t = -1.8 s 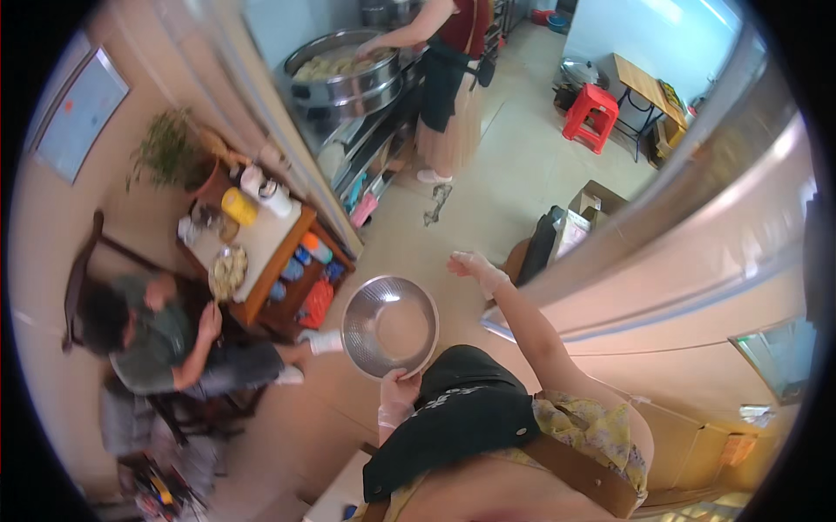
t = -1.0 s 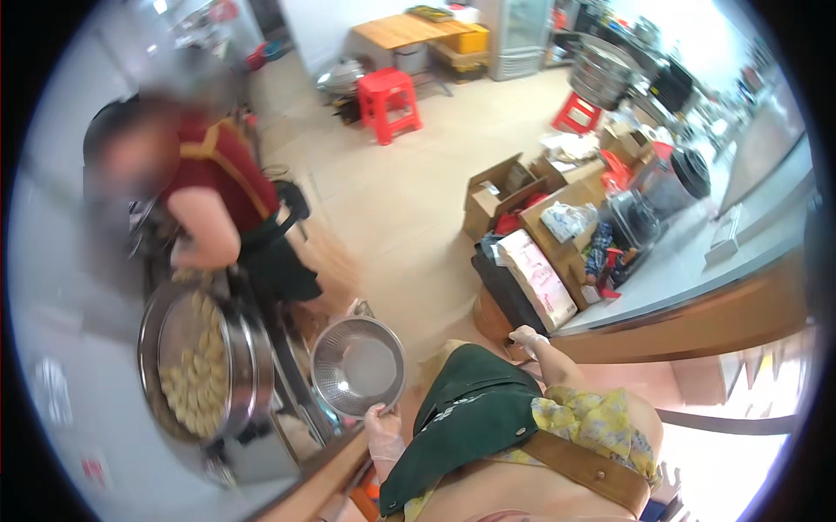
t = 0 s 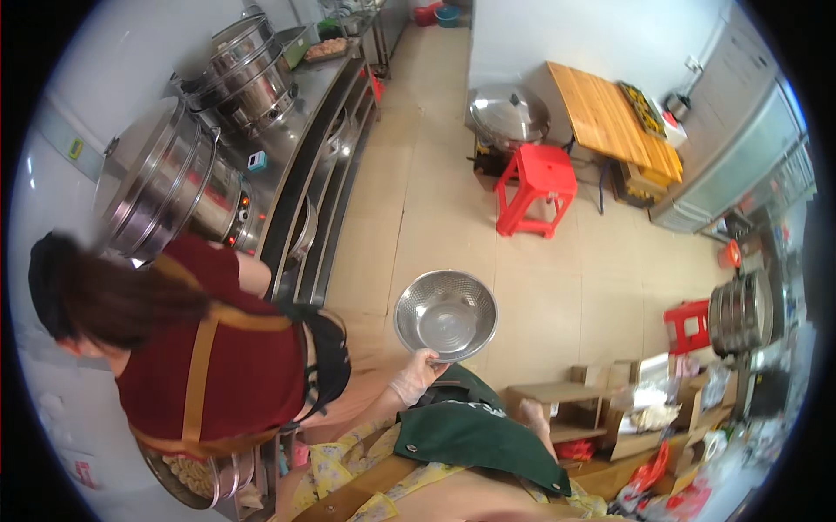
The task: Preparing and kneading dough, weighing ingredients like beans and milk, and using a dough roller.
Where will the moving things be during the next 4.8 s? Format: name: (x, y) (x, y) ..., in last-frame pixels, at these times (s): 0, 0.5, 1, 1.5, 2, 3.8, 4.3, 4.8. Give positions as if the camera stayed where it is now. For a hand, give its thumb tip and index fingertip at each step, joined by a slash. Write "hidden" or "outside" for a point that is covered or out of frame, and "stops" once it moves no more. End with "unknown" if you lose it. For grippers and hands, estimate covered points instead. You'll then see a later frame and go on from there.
stainless steel bowl: (445, 316) (455, 203) (451, 149) (485, 41) (594, 160) (604, 127) stops
large steel steamer lid with black knob: (508, 112) (508, 112) (508, 112) (508, 112) (508, 112) (508, 112) (510, 123) (492, 95)
left hand: (437, 354)/(442, 349) (448, 244)/(451, 243) (454, 178)/(447, 180) (476, 69)/(477, 70) (577, 185)/(578, 189) (395, 279)/(395, 280) (411, 231)/(415, 239) (462, 226)/(467, 235)
right hand: (519, 404)/(521, 404) (552, 354)/(547, 360) (583, 246)/(583, 252) (562, 279)/(557, 285) (596, 289)/(591, 295) (525, 117)/(522, 121) (516, 120)/(521, 123) (492, 81)/(495, 84)

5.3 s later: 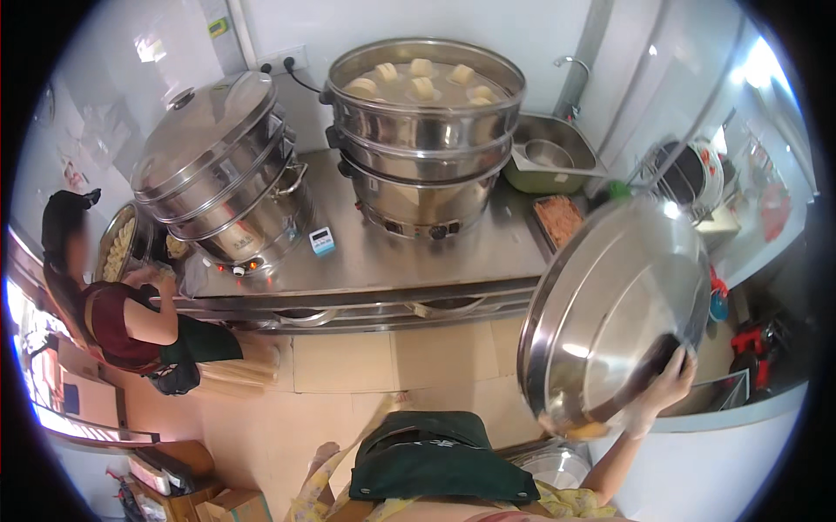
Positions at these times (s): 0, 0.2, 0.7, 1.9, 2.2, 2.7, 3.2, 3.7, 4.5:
large steel steamer lid with black knob: (617, 316) (612, 187) (453, 71) (426, 86) (427, 84) (425, 83) hidden hidden hidden
left hand: (342, 449)/(341, 450) (339, 427)/(339, 425) (379, 436)/(374, 434) (397, 437)/(393, 435) (400, 432)/(398, 431) (413, 438)/(408, 436) (443, 455)/(439, 454) (447, 464)/(447, 461) outside
right hand: (678, 349)/(682, 342) (705, 191)/(706, 187) outside (429, 16)/(437, 19) (429, 16)/(437, 18) (426, 4)/outside (367, 290)/(349, 291) (328, 357)/(329, 353) outside

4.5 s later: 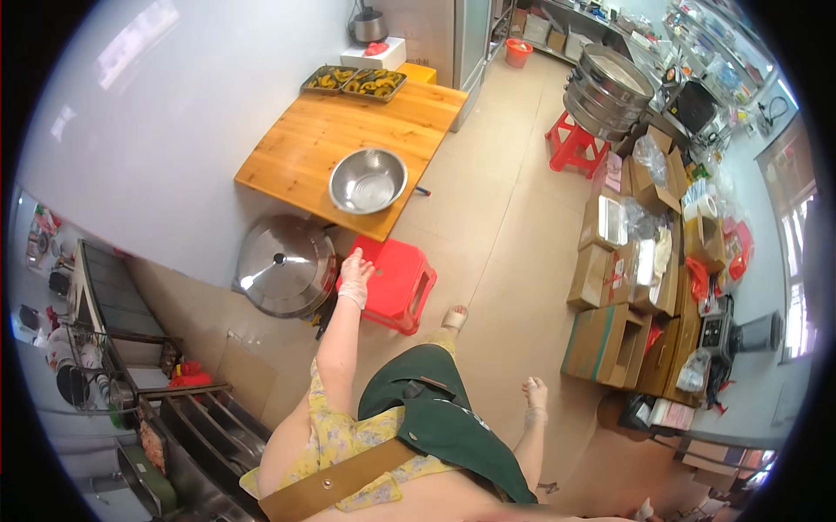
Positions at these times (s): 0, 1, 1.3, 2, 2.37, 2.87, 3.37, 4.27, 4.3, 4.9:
stainless steel bowl: (367, 181) (474, 92) (487, 62) (530, 31) (530, 18) (543, 3) outside stops
left hand: (362, 248)/(362, 252) (457, 141)/(455, 140) (471, 100)/(468, 99) (515, 50)/(516, 51) (519, 36)/(519, 36) (537, 15)/(537, 15) (537, 4)/(536, 5) outside outside (545, 1)/(540, 2)
right hand: (532, 380)/(530, 380) (599, 190)/(598, 195) (573, 97)/(570, 99) (587, 50)/(584, 52) (565, 20)/(565, 21) (598, 44)/(598, 48) (600, 23)/(600, 25) outside outside outside

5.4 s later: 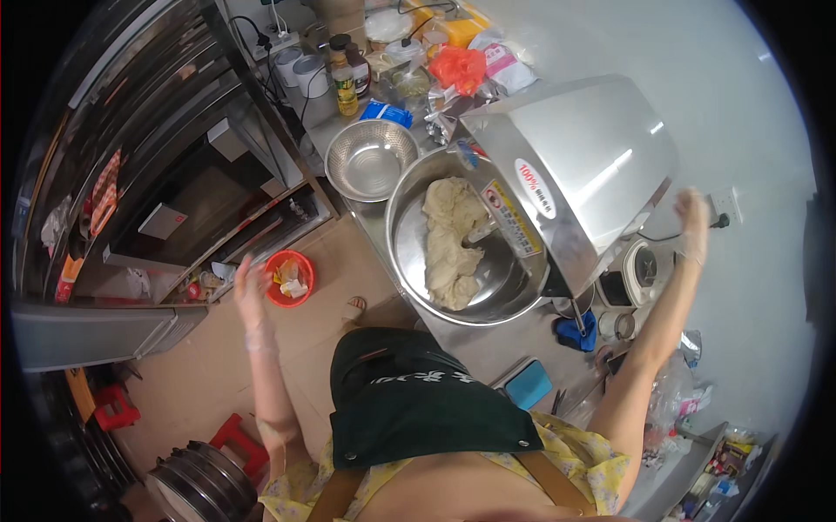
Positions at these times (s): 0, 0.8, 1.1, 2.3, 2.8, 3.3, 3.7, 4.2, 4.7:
lump of dough: (452, 243) (473, 246) (487, 265) (463, 283) (463, 285) (463, 288) (461, 281) (459, 284) (439, 266)
left hand: (263, 262)/(259, 250) (303, 236)/(309, 222) (289, 232)/(297, 220) (525, 216)/(519, 212) (502, 214)/(498, 208) (495, 217)/(496, 209) (486, 209)/(489, 201) (471, 216)/(475, 212) (454, 253)/(451, 228)
right hand: (712, 195)/(702, 190) (454, 209)/(477, 204) (477, 206)/(492, 202) (524, 272)/(534, 248) (501, 265)/(515, 255) (493, 285)/(510, 263) (489, 284)/(505, 265) (485, 250)/(501, 248) (455, 275)/(471, 280)

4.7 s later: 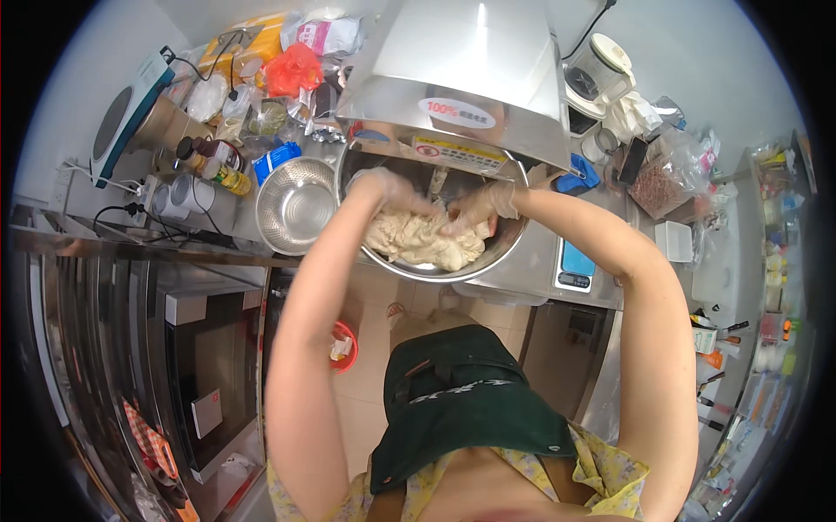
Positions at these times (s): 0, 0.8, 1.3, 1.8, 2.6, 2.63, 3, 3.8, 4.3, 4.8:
stainless steel bowl: (295, 206) (295, 206) (295, 206) (295, 206) (295, 206) (295, 206) (295, 206) (335, 325) (563, 283) (593, 244)
lump of dough: (425, 238) (429, 218) (569, 352) (667, 513) (612, 492) (612, 492) hidden hidden hidden hidden
left hand: (426, 218)/(403, 202) (398, 229)/(430, 201) (556, 378)/(610, 372) (645, 494)/(663, 505) (438, 333)/(431, 320) (428, 334)/(419, 322) (293, 244)/(294, 251) (332, 358)/(326, 350) (504, 300)/(494, 290) (554, 240)/(542, 241)
right hand: (443, 232)/(456, 222) (462, 235)/(461, 217) (591, 389)/(614, 380) (642, 520)/(657, 519) (572, 387)/(581, 373) (572, 381)/(581, 366) (524, 342)/(526, 319) (524, 344)/(523, 328) (595, 293)/(583, 279) (611, 267)/(598, 261)

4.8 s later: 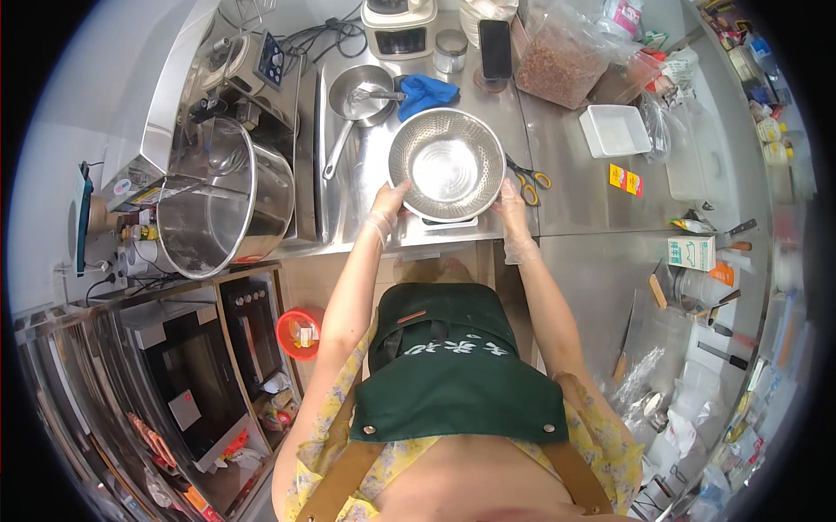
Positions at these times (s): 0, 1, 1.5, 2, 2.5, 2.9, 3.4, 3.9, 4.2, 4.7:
clear bag of brown powder: (620, 81) (620, 81) (620, 81) (620, 81) (610, 79) (655, 69) (662, 210) (567, 294) (556, 247) (511, 226)
left hand: (411, 177)/(409, 181) (373, 217)/(373, 213) (368, 216)/(371, 210) (375, 187)/(372, 177) (374, 235)/(372, 224) (399, 209)/(393, 196) (580, 206)/(607, 178) (490, 299)/(546, 305) (474, 285)/(528, 283) (494, 285)/(500, 258)
right hand: (507, 182)/(495, 180) (464, 242)/(462, 234) (534, 205)/(538, 197) (641, 88)/(660, 76) (623, 67)/(624, 69) (679, 59)/(681, 59) (741, 174)/(743, 171) (636, 352)/(707, 255) (595, 318)/(578, 285) (545, 268)/(531, 251)

